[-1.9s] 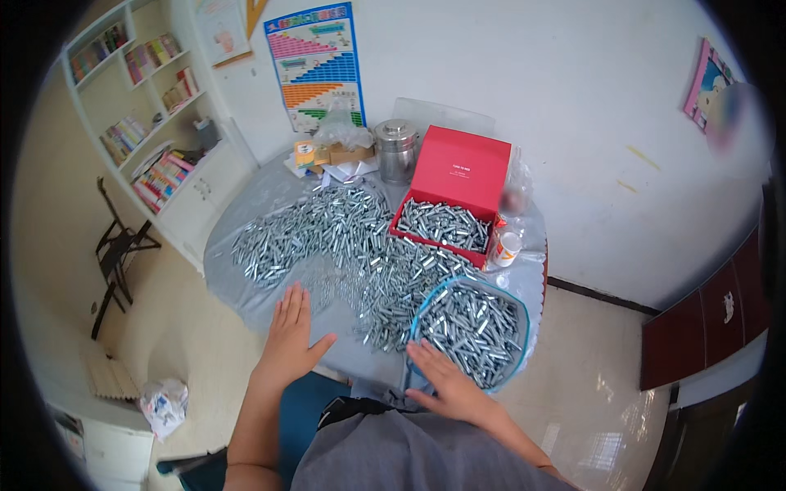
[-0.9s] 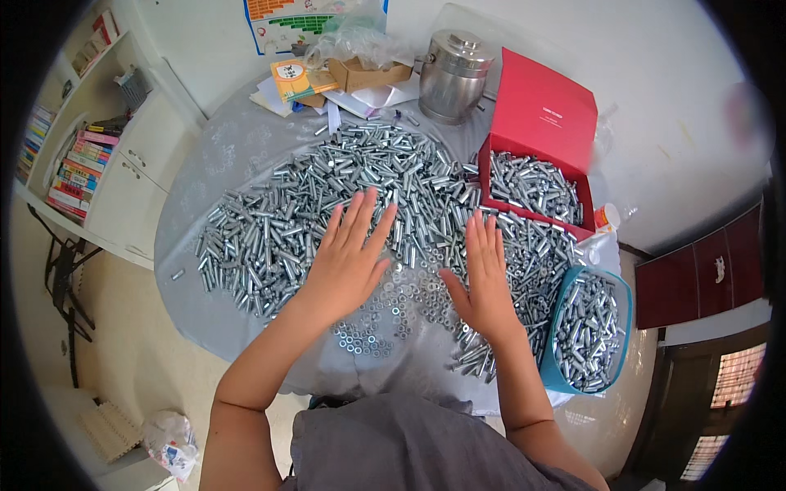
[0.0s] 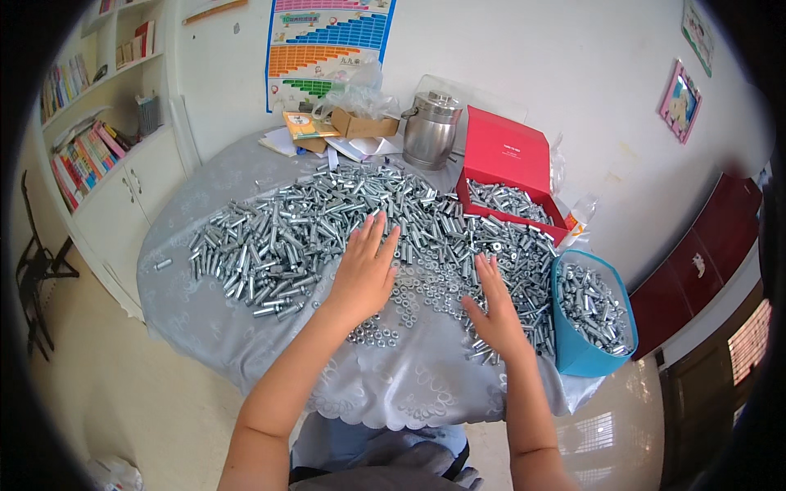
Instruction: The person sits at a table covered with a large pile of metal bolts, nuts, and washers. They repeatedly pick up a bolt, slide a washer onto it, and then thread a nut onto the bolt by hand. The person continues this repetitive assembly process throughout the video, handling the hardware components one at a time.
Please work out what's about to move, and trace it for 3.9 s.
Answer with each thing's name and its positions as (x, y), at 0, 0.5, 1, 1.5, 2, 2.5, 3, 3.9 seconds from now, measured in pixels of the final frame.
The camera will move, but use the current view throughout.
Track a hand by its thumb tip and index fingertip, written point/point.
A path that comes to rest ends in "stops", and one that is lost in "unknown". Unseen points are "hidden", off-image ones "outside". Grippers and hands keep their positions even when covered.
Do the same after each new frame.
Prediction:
metal anchor sleeve: hidden hidden (409, 270) (411, 280) (418, 283) (413, 272) (423, 283) (437, 295)
steel bolt: hidden hidden hidden (478, 313) (455, 308) (425, 298) (429, 301) (446, 293)
left hand: (392, 269)/(396, 228) (403, 263)/(409, 241) (405, 275)/(407, 263) (399, 286)/(400, 278) (415, 289)/(418, 284) (410, 281)/(418, 280) (422, 293)/(426, 287) (424, 301)/(426, 289)
right hand: (468, 301)/(481, 260) (493, 281)/(495, 259) (493, 293)/(483, 280) (476, 320)/(474, 314) (464, 312)/(465, 306) (433, 308)/(430, 312) (434, 304)/(427, 307) (456, 291)/(430, 293)

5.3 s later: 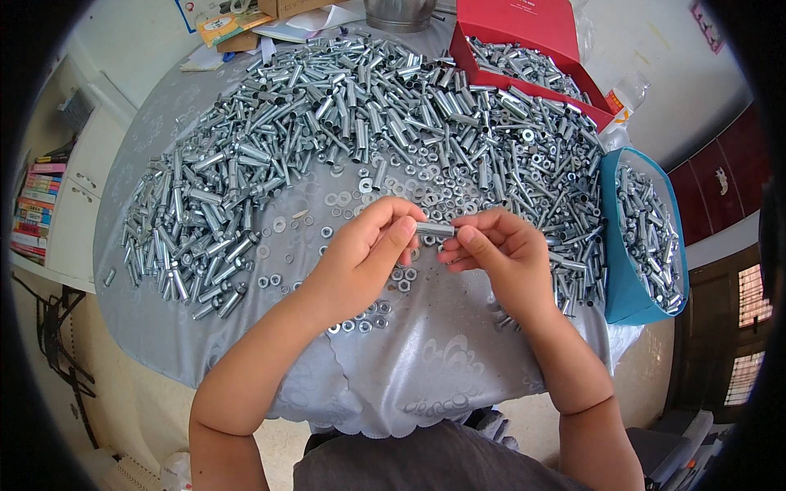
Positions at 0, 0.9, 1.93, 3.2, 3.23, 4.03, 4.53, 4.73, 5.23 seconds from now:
metal anchor sleeve: (432, 228) (388, 205) (419, 261) (230, 150) (224, 147) (294, 164) (295, 166) (314, 173) (330, 188)
steel bolt: (445, 231) (403, 199) (433, 259) (235, 138) (230, 134) (309, 153) (310, 155) (330, 164) (347, 180)
flat metal washer: hidden hidden (442, 259) hidden hidden (310, 154) (309, 157) (329, 164) (345, 180)
left hand: (414, 229)/(421, 226) (366, 179)/(355, 239) (408, 236)/(383, 287) (224, 135)/(222, 191) (222, 134)/(220, 189) (287, 146)/(271, 203) (289, 149)/(273, 203) (306, 156)/(285, 213) unknown
right hand: (465, 227)/(453, 223) (427, 262)/(425, 245) (448, 265)/(452, 248) (329, 255)/(316, 237) (321, 259)/(307, 242) (377, 276)/(357, 261) (378, 301)/(347, 289) (405, 314)/(384, 301) (420, 305)/(397, 286)

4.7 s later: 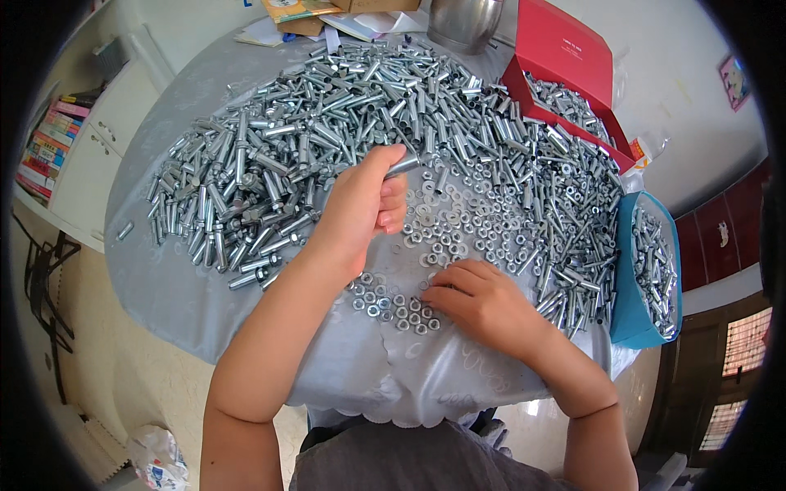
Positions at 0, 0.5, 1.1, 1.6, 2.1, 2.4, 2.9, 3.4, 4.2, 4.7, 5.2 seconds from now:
metal anchor sleeve: (403, 164) (415, 181) (428, 201) (431, 203) (429, 202) (429, 201) (429, 203) (434, 203) (430, 205) (455, 237) (462, 246)
steel bolt: (420, 160) (432, 177) (445, 197) (449, 200) (447, 198) (447, 197) (445, 199) (450, 200) (447, 201) (470, 238) (475, 247)
flat metal washer: (419, 160) (430, 177) (443, 198) (446, 200) (443, 198) (444, 198) (442, 199) (447, 201) (444, 202) (467, 238) (473, 247)
small spring washer: hidden hidden hidden hidden hidden hidden hidden hidden (417, 305) (481, 242) (482, 249)
right hand: (450, 309)/(432, 295) (463, 303)/(449, 282) (437, 300)/(426, 277) (430, 301)/(427, 279) (437, 304)/(435, 290) (444, 299)/(439, 287) (439, 297)/(432, 280) (423, 307)/(417, 292) (425, 309)/(424, 294) (486, 249)/(484, 241) (491, 250)/(486, 243)

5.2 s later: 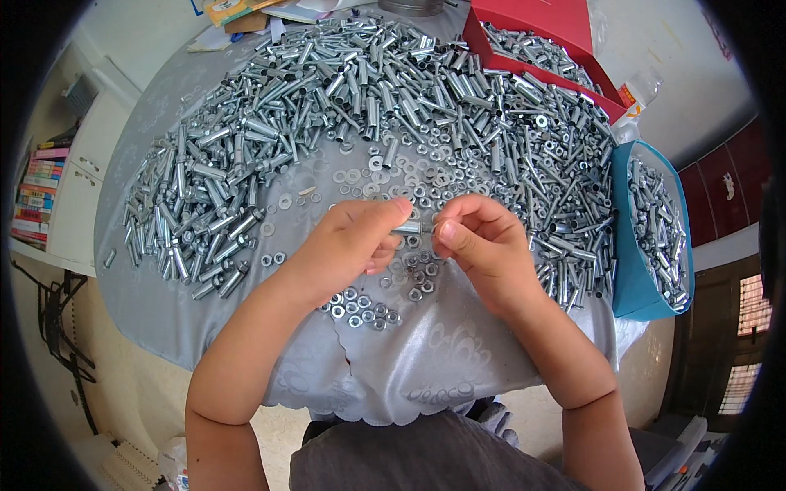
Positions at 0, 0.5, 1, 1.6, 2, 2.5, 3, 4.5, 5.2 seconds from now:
metal anchor sleeve: (408, 227) (409, 224) (379, 206) (375, 194) (408, 223) (420, 240) (428, 252) (425, 242) (429, 252)
steel bolt: (424, 227) (424, 223) (396, 201) (394, 189) (425, 220) (435, 241) (444, 253) (440, 242) (444, 253)
flat metal washer: (421, 227) (421, 224) (395, 201) (391, 190) (421, 221) (432, 241) (440, 253) (438, 242) (444, 253)
small spring washer: (434, 228) (430, 223) (399, 199) (395, 189) (425, 220) (435, 241) (444, 253) (441, 242) (446, 253)
steel hex nut: hidden hidden (412, 261) (414, 259) (441, 231) (446, 241) (454, 255) (449, 242) (452, 252)
left hand: (404, 199)/(375, 243) (406, 198)/(380, 244) (378, 170)/(348, 232) (368, 162)/(338, 223) (403, 194)/(377, 244) (410, 216)/(382, 265) (420, 224)/(388, 271) (412, 216)/(390, 269) (418, 222)/(396, 274)
right hand: (443, 228)/(439, 219) (439, 230)/(439, 216) (447, 263)/(436, 214) (429, 269)/(418, 247) (444, 248)/(445, 216) (439, 260)/(447, 240) (438, 266)/(450, 236) (442, 258)/(455, 223) (442, 280)/(459, 245)

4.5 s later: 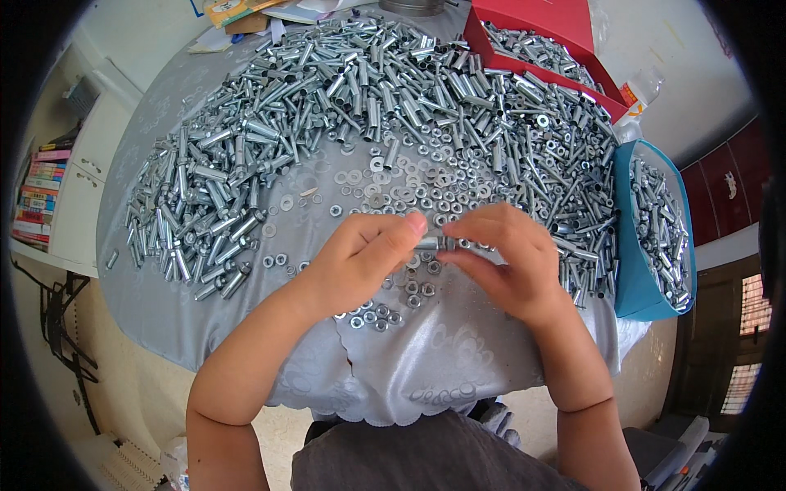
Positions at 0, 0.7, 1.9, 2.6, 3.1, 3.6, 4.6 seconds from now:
metal anchor sleeve: (392, 153) (392, 153) (392, 153) (392, 153) (392, 153) (397, 168) (407, 198)
left hand: (413, 217)/(391, 270) (419, 223)/(397, 275) (431, 248)/(410, 268) (430, 252)/(402, 233) (225, 110)/(242, 107) (396, 190)/(396, 147) (394, 208)/(403, 189)
right hand: (443, 259)/(455, 225) (443, 281)/(460, 246) (439, 262)/(460, 279) (452, 221)/(469, 271) (488, 194)/(487, 229) (565, 155)/(549, 159) (529, 188)/(539, 176)

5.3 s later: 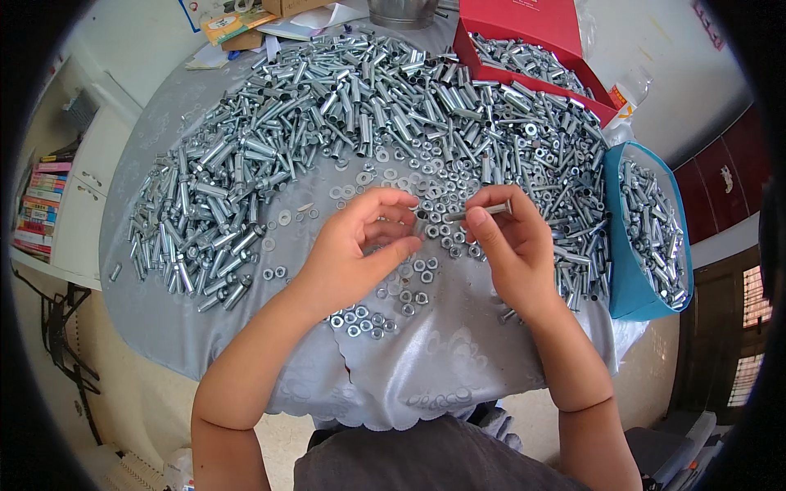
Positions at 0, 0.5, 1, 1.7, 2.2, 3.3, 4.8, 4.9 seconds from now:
metal anchor sleeve: (416, 227) (432, 240) (420, 242) (411, 253) (365, 217) (385, 234) (362, 206) (365, 208)
steel bolt: (479, 212) (442, 233) (435, 259) (422, 255) (391, 218) (407, 238) (382, 201) (387, 205)
flat metal washer: hidden hidden hidden hidden (394, 279) (418, 258) (376, 203) (380, 206)
left hand: (417, 247)/(415, 206) (426, 260)/(424, 228) (423, 241)/(418, 218) (411, 226)/(381, 266) (344, 177)/(353, 236) (369, 195)/(358, 251) (356, 176)/(332, 227) (358, 178)/(334, 228)
right hand: (469, 217)/(469, 208) (438, 254)/(438, 209) (420, 277)/(428, 242) (428, 268)/(431, 258) (410, 285)/(409, 274) (425, 266)/(432, 253) (426, 297)/(425, 286) (426, 297)/(425, 285)

